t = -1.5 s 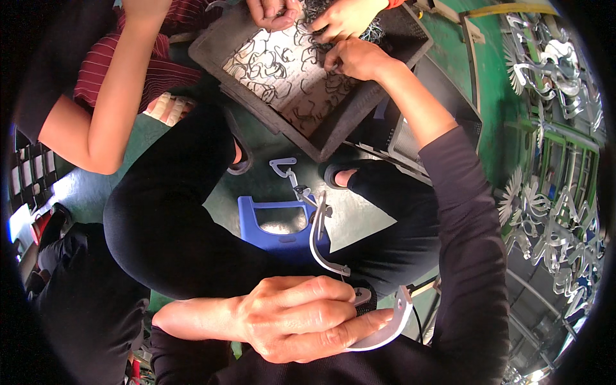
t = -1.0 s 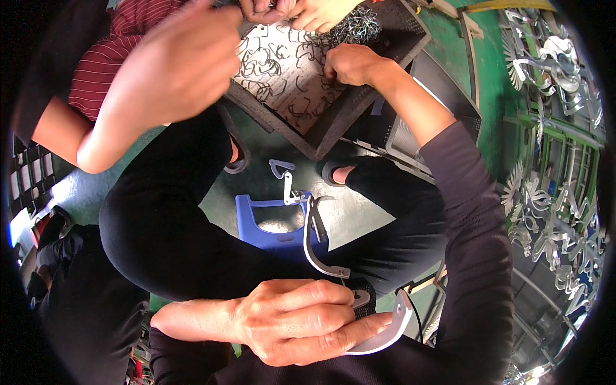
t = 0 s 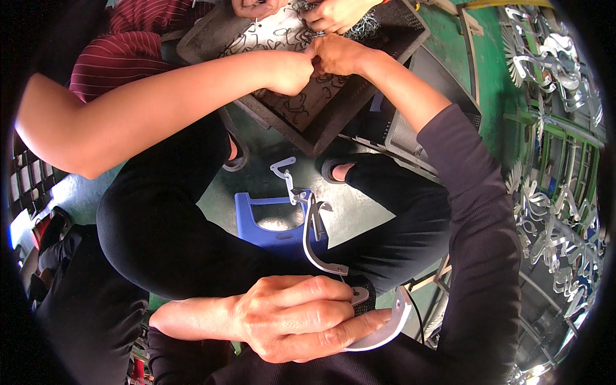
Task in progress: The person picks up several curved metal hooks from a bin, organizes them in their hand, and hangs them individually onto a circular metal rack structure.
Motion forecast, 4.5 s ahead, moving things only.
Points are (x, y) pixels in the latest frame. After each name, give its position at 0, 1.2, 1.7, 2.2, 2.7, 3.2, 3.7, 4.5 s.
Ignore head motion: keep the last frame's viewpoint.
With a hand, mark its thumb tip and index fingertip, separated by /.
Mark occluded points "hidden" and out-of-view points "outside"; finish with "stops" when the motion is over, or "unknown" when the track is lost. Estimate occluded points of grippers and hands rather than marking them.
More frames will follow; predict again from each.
chain of linked curved metal brackets: (329, 267) (355, 273) (434, 304) (472, 304) hidden hidden hidden hidden
small wire S-hook: hidden hidden (521, 298) (533, 292) hidden hidden hidden hidden
left hand: (344, 317)/(376, 308) (359, 316)/(368, 298) (420, 319)/(440, 298) (451, 319)/(477, 312) unknown
right hand: (317, 75)/(310, 67) (342, 74)/(345, 65) (530, 299)/(540, 278) (534, 294)/(542, 284) unknown

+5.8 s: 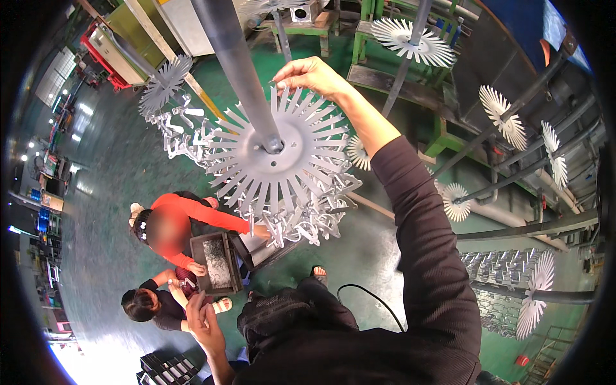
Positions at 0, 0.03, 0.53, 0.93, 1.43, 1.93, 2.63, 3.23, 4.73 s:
left hand: (208, 307)/(202, 294) (208, 307)/(202, 294) (210, 307)/(204, 294) (211, 304)/(205, 291) (211, 301)/(205, 289) (209, 301)/(204, 289) (191, 310)/(186, 300) unknown
right hand: (281, 85)/(274, 81) (281, 85)/(274, 81) (285, 86)/(273, 79) (281, 85)/(268, 76) (283, 90)/(270, 83) (289, 88)/(275, 81) (387, 99)/(384, 88) (319, 288)/(321, 285) (280, 239)/(284, 236)

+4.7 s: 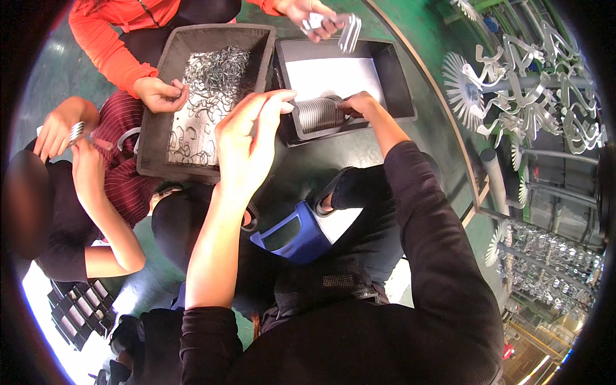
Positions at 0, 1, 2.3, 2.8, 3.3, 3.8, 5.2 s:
stack of curved metal brackets: (337, 111) (317, 158) (270, 150) (279, 148) (273, 163) (267, 169) (269, 174)
left hand: (277, 101)/(289, 93) (322, 184)/(315, 140) (260, 150)/(266, 137) (293, 159)/(297, 141) (292, 182)/(287, 169) (282, 185)/(277, 168) (282, 194)/(275, 173)
right hand: (337, 110)/(342, 110) (333, 172)/(327, 149) (331, 100)/(339, 107) (298, 149)/(304, 151) (281, 167)/(293, 168) (237, 79)/(219, 61) (221, 101)/(206, 110)

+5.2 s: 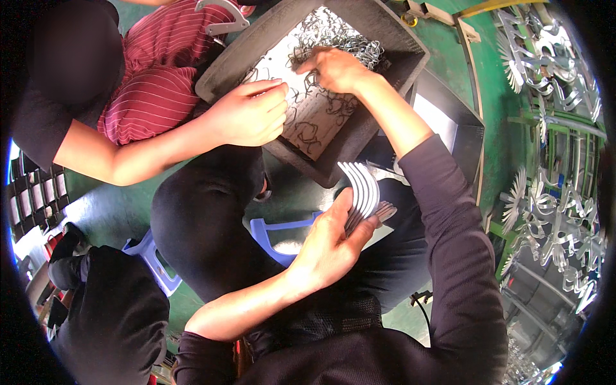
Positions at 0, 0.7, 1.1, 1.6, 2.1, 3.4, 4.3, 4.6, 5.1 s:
stack of curved metal brackets: (364, 193) (352, 198) (364, 181) (358, 186) (340, 180) (365, 202) (360, 209) (354, 208) (352, 207)
small wire S-hook: hidden hidden (377, 97) (422, 179) (437, 185) hidden hidden hidden hidden
tangled clump of wire hooks: (348, 50) (348, 50) (348, 50) (348, 50) (348, 50) (348, 50) (322, 90) stops
left hand: (371, 222)/(367, 194) (360, 227)/(358, 207) (360, 206)/(364, 183) (366, 210)/(371, 191) (350, 190)/(355, 175) (362, 229)/(358, 218) (352, 238)/(355, 220) (350, 235)/(347, 222) (349, 235)/(348, 220)
right hand: (323, 75)/(299, 72) (300, 88)/(295, 81) (384, 108)/(380, 100) (431, 184)/(422, 180) (446, 192)/(439, 190) (406, 123)/(406, 112) (329, 125)/(312, 97) (324, 92)/(311, 88) (359, 43)/(348, 38)

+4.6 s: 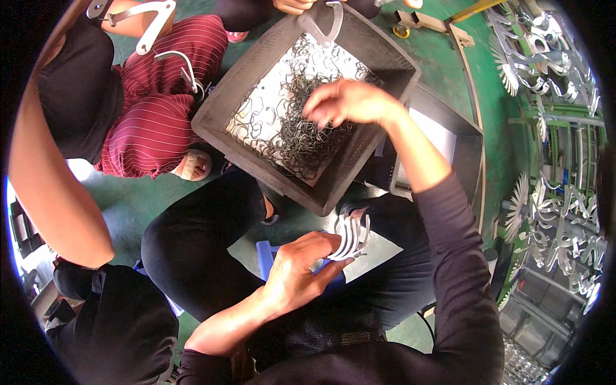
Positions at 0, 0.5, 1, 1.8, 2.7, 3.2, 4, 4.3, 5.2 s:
stack of curved metal brackets: (350, 237) (349, 236) (346, 237) (350, 240) (349, 239) (347, 239) (352, 239) (359, 245) (362, 245)
tangled clump of wire hooks: (310, 125) (310, 125) (310, 125) (310, 125) (310, 125) (310, 125) (295, 133) (305, 121) (319, 82)
left hand: (346, 263)/(343, 251) (346, 262)/(344, 249) (343, 262)/(341, 249) (343, 267)/(343, 251) (345, 264)/(347, 249) (342, 263)/(347, 248) (347, 266)/(350, 251) (351, 271)/(355, 256) (350, 275)/(354, 259)
right hand: (320, 119)/(308, 114) (355, 62)/(344, 58) (358, 55)/(342, 50) (351, 64)/(355, 64) (368, 79)/(354, 77) (364, 78)/(357, 81) (308, 136)/(290, 106) (316, 90)/(305, 84) (351, 86)/(347, 80)

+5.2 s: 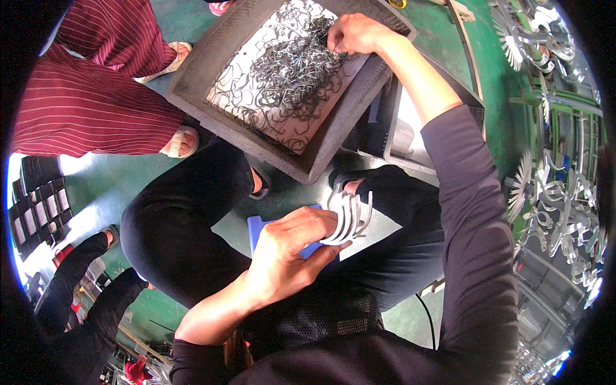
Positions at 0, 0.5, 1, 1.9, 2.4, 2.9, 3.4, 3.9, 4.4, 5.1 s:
stack of curved metal brackets: (350, 217) (351, 215) (345, 206) (308, 232) (316, 257) (337, 266) (342, 252) (367, 227) (354, 236) (342, 240)
small wire S-hook: hidden hidden hidden (349, 125) (377, 256) (399, 278) (410, 277) hidden hidden hidden
left hand: (338, 251)/(341, 232) (341, 249)/(344, 231) (340, 239)/(339, 224) (315, 256)/(313, 245) (323, 275)/(322, 262) (337, 283)/(342, 271) (348, 271)/(354, 241) (358, 260)/(356, 246) (341, 263)/(341, 253) (320, 275)/(335, 254)
right hand: (338, 49)/(334, 44) (313, 55)/(307, 49) (329, 74)/(326, 71) (358, 131)/(359, 125) (384, 260)/(379, 251) (406, 283)/(402, 270) (405, 284)/(415, 283) (378, 246)/(393, 249) (366, 76)/(366, 70) (335, 76)/(337, 74)

